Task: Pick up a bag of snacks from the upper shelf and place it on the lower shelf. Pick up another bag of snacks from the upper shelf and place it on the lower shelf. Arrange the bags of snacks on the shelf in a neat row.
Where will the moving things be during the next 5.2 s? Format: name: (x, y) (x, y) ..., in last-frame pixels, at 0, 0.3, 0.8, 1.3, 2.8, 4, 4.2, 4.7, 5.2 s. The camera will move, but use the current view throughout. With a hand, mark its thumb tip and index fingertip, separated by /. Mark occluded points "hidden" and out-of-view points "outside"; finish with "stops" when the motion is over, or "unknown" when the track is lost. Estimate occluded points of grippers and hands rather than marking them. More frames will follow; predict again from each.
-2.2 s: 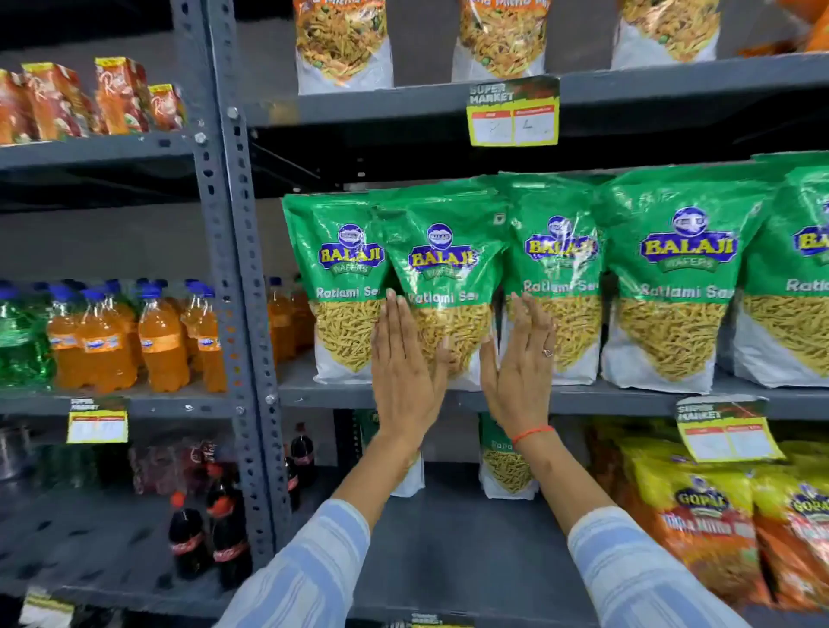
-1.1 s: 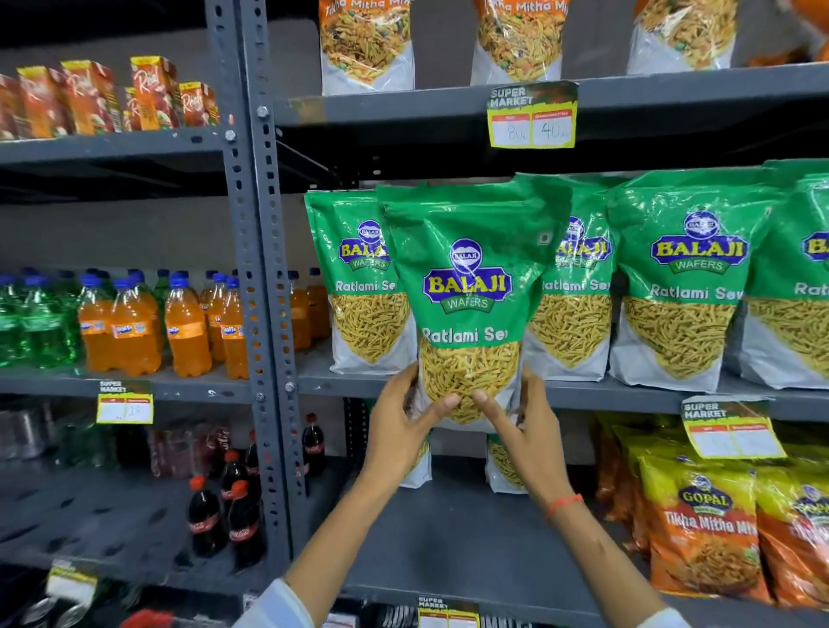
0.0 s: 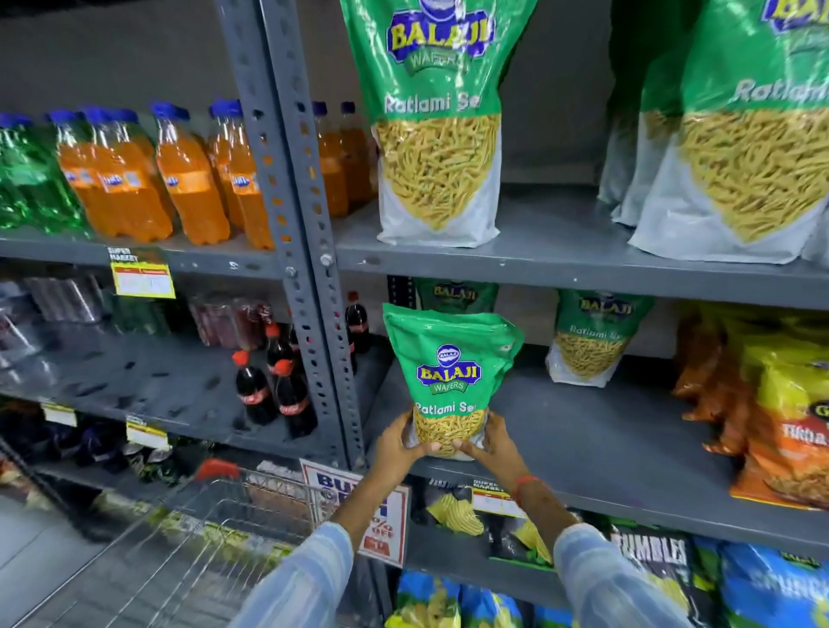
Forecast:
green Balaji Ratlami Sev bag: outside outside outside outside outside (624, 402) (628, 403) (645, 392) (645, 392)
left hand: (444, 450)/(424, 417) (433, 439)/(415, 405) (452, 440)/(435, 424) (783, 322)/(733, 312) outside/(808, 355) (608, 462)/(576, 434) (617, 465)/(582, 430) (635, 395)/(585, 343) (476, 149)/(387, 100)
right hand: (453, 445)/(476, 415) (446, 433)/(469, 406) (481, 409)/(499, 396) outside outside (627, 466)/(642, 442) (631, 471)/(645, 441) (691, 399)/(679, 376) (580, 125)/(593, 97)

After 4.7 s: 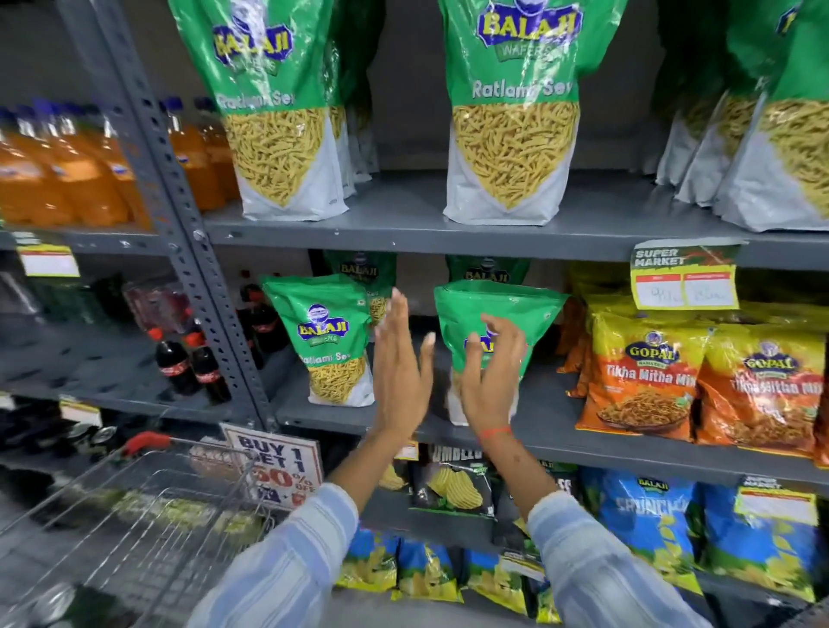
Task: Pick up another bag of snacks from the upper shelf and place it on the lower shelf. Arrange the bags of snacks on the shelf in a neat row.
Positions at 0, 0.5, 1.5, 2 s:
left hand: (433, 332)/(399, 294) (261, 135)/(196, 96) (240, 131)/(267, 134) (221, 129)/(228, 116)
right hand: (476, 333)/(478, 318) (328, 115)/(349, 93) (236, 149)/(282, 130) (240, 139)/(314, 117)

